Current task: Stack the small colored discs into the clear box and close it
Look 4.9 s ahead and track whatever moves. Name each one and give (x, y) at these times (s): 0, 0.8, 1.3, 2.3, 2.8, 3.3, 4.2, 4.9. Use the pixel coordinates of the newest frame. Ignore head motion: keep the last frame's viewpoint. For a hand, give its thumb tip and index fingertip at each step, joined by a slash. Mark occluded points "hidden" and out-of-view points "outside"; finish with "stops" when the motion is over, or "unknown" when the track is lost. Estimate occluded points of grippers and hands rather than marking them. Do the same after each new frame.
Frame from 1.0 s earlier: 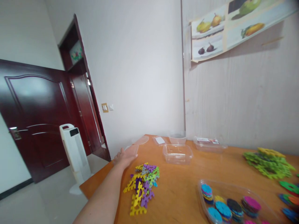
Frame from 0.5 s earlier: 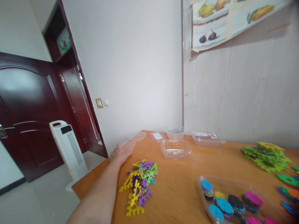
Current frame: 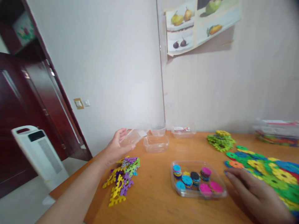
plain clear rectangular lid: (132, 138) (202, 176) (198, 174) (197, 175) (196, 175) (195, 174) (198, 179) (200, 178)
left hand: (134, 147)/(126, 131) (191, 185)/(182, 152) (174, 171)/(175, 177) (178, 177)/(175, 171) (175, 176)/(172, 168) (171, 161)/(169, 167) (178, 161)/(176, 167) (179, 160)/(176, 166)
right hand: (227, 179)/(224, 176) (228, 177)/(219, 169) (230, 177)/(222, 168) (227, 184)/(216, 174) (227, 186)/(216, 173) (226, 180)/(216, 170) (231, 185)/(215, 168) (228, 180)/(219, 174)

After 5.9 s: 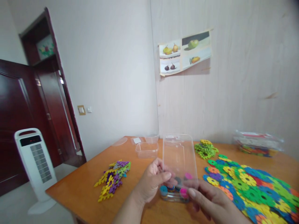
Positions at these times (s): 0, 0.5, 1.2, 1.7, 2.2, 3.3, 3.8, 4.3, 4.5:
plain clear rectangular lid: (179, 162) (178, 174) (180, 177) (180, 179) (178, 180) (178, 180) (174, 179) stops
left hand: (171, 174)/(163, 171) (158, 161)/(158, 160) (158, 162)/(159, 169) (161, 165)/(158, 173) (160, 168)/(160, 171) (162, 171)/(163, 170) (159, 169)/(159, 174) (159, 171)/(158, 175) (159, 172)/(158, 175)
right hand: (189, 191)/(185, 195) (197, 183)/(199, 194) (197, 172)/(194, 168) (195, 172)/(193, 168) (192, 170)/(190, 167) (191, 170)/(190, 163) (173, 198)/(168, 172) stops

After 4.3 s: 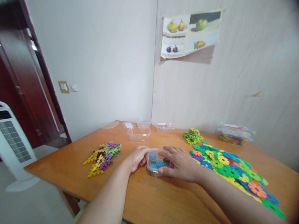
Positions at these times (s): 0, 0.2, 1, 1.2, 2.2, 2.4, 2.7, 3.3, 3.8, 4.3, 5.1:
plain clear rectangular lid: (163, 160) (163, 160) (163, 159) (162, 160) (165, 160) (165, 160) (164, 160) (166, 159) (165, 158) (148, 136) (155, 146)
left hand: (149, 152)/(148, 155) (150, 153)/(148, 155) (151, 151)/(148, 155) (151, 151)/(148, 155) (152, 149)/(148, 154) (152, 149)/(148, 154) (152, 149)/(148, 154) (152, 149)/(148, 155) (151, 145)/(149, 149) (135, 131)/(133, 134) (126, 128)/(126, 130)
right hand: (161, 173)/(159, 154) (161, 173)/(159, 154) (160, 172)/(159, 154) (160, 173)/(159, 154) (180, 142)/(175, 144) (184, 143)/(181, 149) (181, 153)/(182, 156) (180, 150)/(184, 156) (181, 144)/(183, 152) (185, 145)/(185, 153) (185, 147)/(182, 150)

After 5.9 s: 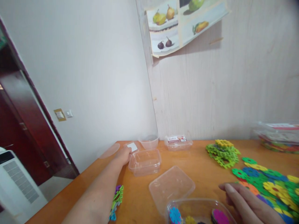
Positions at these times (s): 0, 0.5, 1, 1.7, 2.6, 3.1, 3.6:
clear lid with red and white label: (130, 144) (128, 137) (156, 150) (202, 220) (200, 223) (198, 222) outside

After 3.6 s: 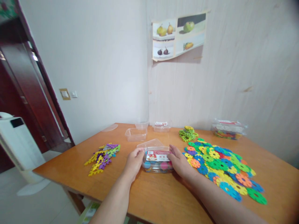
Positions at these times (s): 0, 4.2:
clear lid with red and white label: (157, 156) (236, 136)
clear box of small colored discs: (157, 164) (234, 141)
left hand: (146, 151)/(147, 150) (227, 133)/(223, 135)
right hand: (169, 152)/(169, 145) (256, 137)/(255, 138)

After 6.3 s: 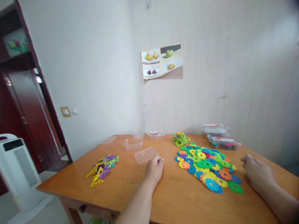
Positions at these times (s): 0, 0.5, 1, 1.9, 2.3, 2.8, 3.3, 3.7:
left hand: (162, 159)/(161, 166) (160, 158)/(160, 165) (161, 159)/(161, 165) (162, 160)/(161, 166) (162, 160)/(162, 167) (157, 159)/(157, 163) (155, 165)/(150, 164) (162, 162)/(157, 160)

